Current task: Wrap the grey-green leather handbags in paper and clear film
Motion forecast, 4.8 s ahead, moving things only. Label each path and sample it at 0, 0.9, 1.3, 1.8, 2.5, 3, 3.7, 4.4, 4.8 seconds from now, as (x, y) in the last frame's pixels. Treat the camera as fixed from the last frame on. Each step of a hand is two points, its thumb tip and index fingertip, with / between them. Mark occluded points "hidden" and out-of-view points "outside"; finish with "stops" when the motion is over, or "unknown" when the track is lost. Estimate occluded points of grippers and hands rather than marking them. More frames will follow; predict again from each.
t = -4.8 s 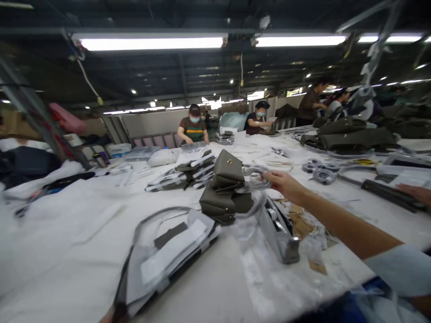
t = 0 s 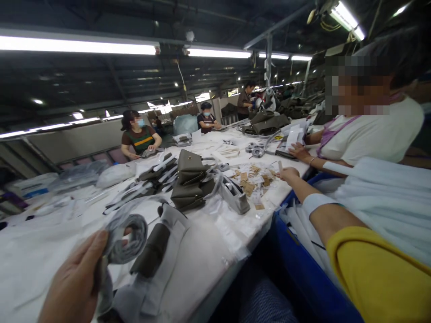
grey-green handbag wrapped in white paper: (150, 258) (129, 303) (129, 309) (131, 316) (134, 306) (131, 310) (133, 312) (147, 299) (139, 298)
coiled strap in clear film: (127, 238) (113, 254) (126, 248) (130, 244) (124, 264) (121, 269) (124, 277) (132, 270) (113, 284)
small paper strip: (279, 168) (132, 244) (139, 241) (138, 254) (101, 249) (135, 261) (126, 258) (121, 260) (117, 261)
left hand: (105, 226)/(113, 225) (104, 238)/(118, 231) (117, 239)/(128, 225) (122, 247)/(126, 225) (116, 249)/(99, 233) (118, 255)/(121, 242) (117, 268)/(126, 251) (126, 282)/(125, 246) (124, 264)/(125, 247)
right hand: (273, 165)/(276, 163) (132, 253)/(132, 254) (132, 253)/(130, 254) (138, 245)/(137, 246) (124, 255)/(126, 261) (142, 245)/(130, 257) (129, 257)/(139, 261) (124, 268)/(137, 272) (129, 267)/(125, 273)

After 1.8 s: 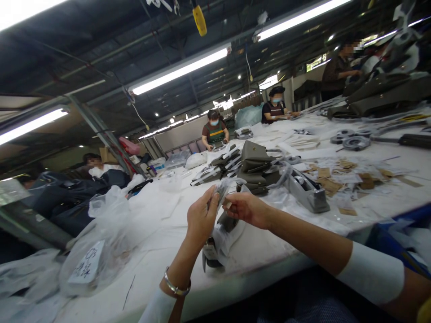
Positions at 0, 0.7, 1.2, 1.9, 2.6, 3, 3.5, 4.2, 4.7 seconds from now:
grey-green handbag wrapped in white paper: (224, 233) (224, 230) (224, 230) (227, 228) (233, 227) (227, 226) (233, 217) (233, 217) (231, 220)
coiled strap in clear film: (221, 196) (217, 206) (217, 207) (220, 210) (224, 209) (215, 212) (213, 208) (215, 209) (219, 213)
small paper strip: (226, 203) (208, 193) (225, 205) (221, 201) (218, 202) (216, 202) (216, 200) (218, 201) (224, 204)
left hand: (218, 195)/(217, 185) (216, 195)/(203, 186) (217, 198)/(215, 194) (219, 203)/(221, 197) (222, 213)/(220, 195) (220, 204)/(217, 197) (217, 201)/(213, 195) (217, 202)/(213, 196) (225, 208)/(220, 200)
right hand: (226, 198)/(225, 198) (221, 198)/(219, 204) (231, 195)/(224, 201) (223, 201)/(226, 207) (222, 204)/(226, 212) (224, 206)/(220, 210) (312, 184)/(316, 191) (318, 202)/(327, 206) (238, 210)/(240, 212)

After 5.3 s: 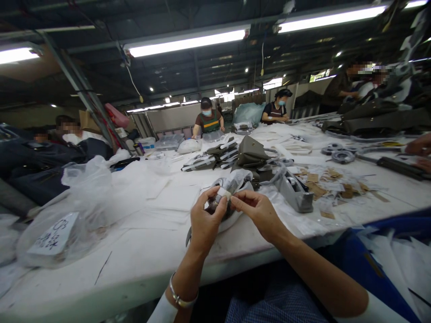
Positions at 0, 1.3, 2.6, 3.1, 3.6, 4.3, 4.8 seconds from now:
grey-green handbag wrapped in white paper: (226, 215) (226, 215) (210, 196) (185, 141) (193, 157) stops
coiled strap in clear film: (218, 204) (219, 208) (190, 177) (158, 134) (180, 158) (182, 154) (182, 154)
small paper strip: (224, 194) (226, 199) (187, 164) hidden hidden hidden hidden
grey-green handbag wrapped in white paper: hidden hidden hidden (221, 138) (221, 138) (224, 149) (226, 150)
left hand: (224, 197)/(219, 188) (226, 202)/(221, 193) (191, 202)/(188, 206) (179, 140)/(176, 145) (201, 140)/(199, 141) (226, 136)/(224, 138) (230, 139)/(226, 140)
right hand: (231, 197)/(231, 202) (231, 195)/(233, 190) unknown

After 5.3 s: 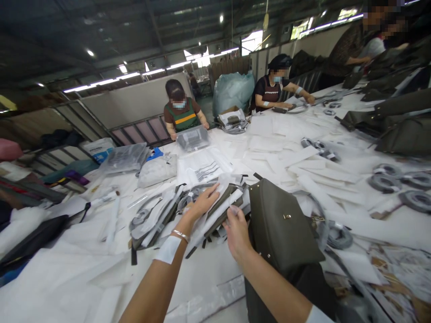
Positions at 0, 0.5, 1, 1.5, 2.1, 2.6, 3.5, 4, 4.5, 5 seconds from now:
grey-green handbag wrapped in white paper: (215, 214) (207, 298) outside outside outside outside outside stops
left hand: (218, 192)/(219, 184) (229, 292)/(235, 260) outside outside outside outside outside outside outside outside
right hand: (228, 208)/(230, 207) outside/(245, 310) outside unknown

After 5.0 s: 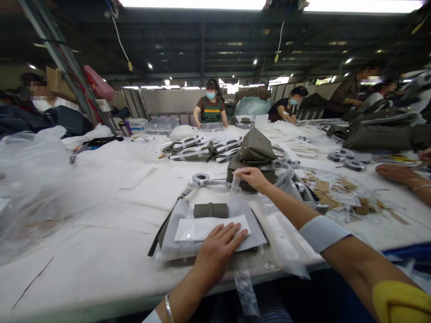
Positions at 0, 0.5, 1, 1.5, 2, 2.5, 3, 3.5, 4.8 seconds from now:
clear film strip: (237, 215) (236, 212) (240, 233) (238, 224) (239, 227) (245, 274) (248, 284) (251, 291) (256, 281)
left hand: (233, 244)/(247, 231) (234, 246)/(247, 234) (232, 246)/(240, 234) (234, 247)/(245, 233) (234, 247)/(245, 235) (235, 248)/(247, 236) (235, 248)/(248, 236) (235, 248)/(248, 236) (245, 251)/(247, 240)
right hand: (235, 173)/(234, 175) (235, 177)/(233, 179) (251, 242)/(238, 238) (238, 217)/(233, 213) (231, 214)/(230, 215) (266, 286)/(251, 279) (259, 293)/(246, 292) (268, 310)/(251, 312) (272, 294)/(257, 295)

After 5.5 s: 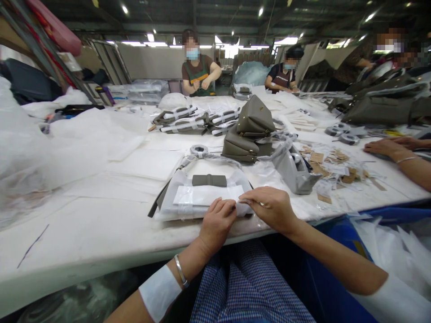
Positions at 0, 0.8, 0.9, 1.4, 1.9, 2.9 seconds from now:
clear film strip: (241, 205) (234, 193) (236, 193) (234, 193) (234, 191) (230, 190)
left hand: (235, 214)/(239, 210) (235, 211)/(240, 201) stops
right hand: (245, 198)/(240, 200) (231, 193)/(234, 189) (232, 192)/(234, 187) (231, 193)/(234, 184) (230, 190)/(233, 183) (226, 187)/(229, 182)

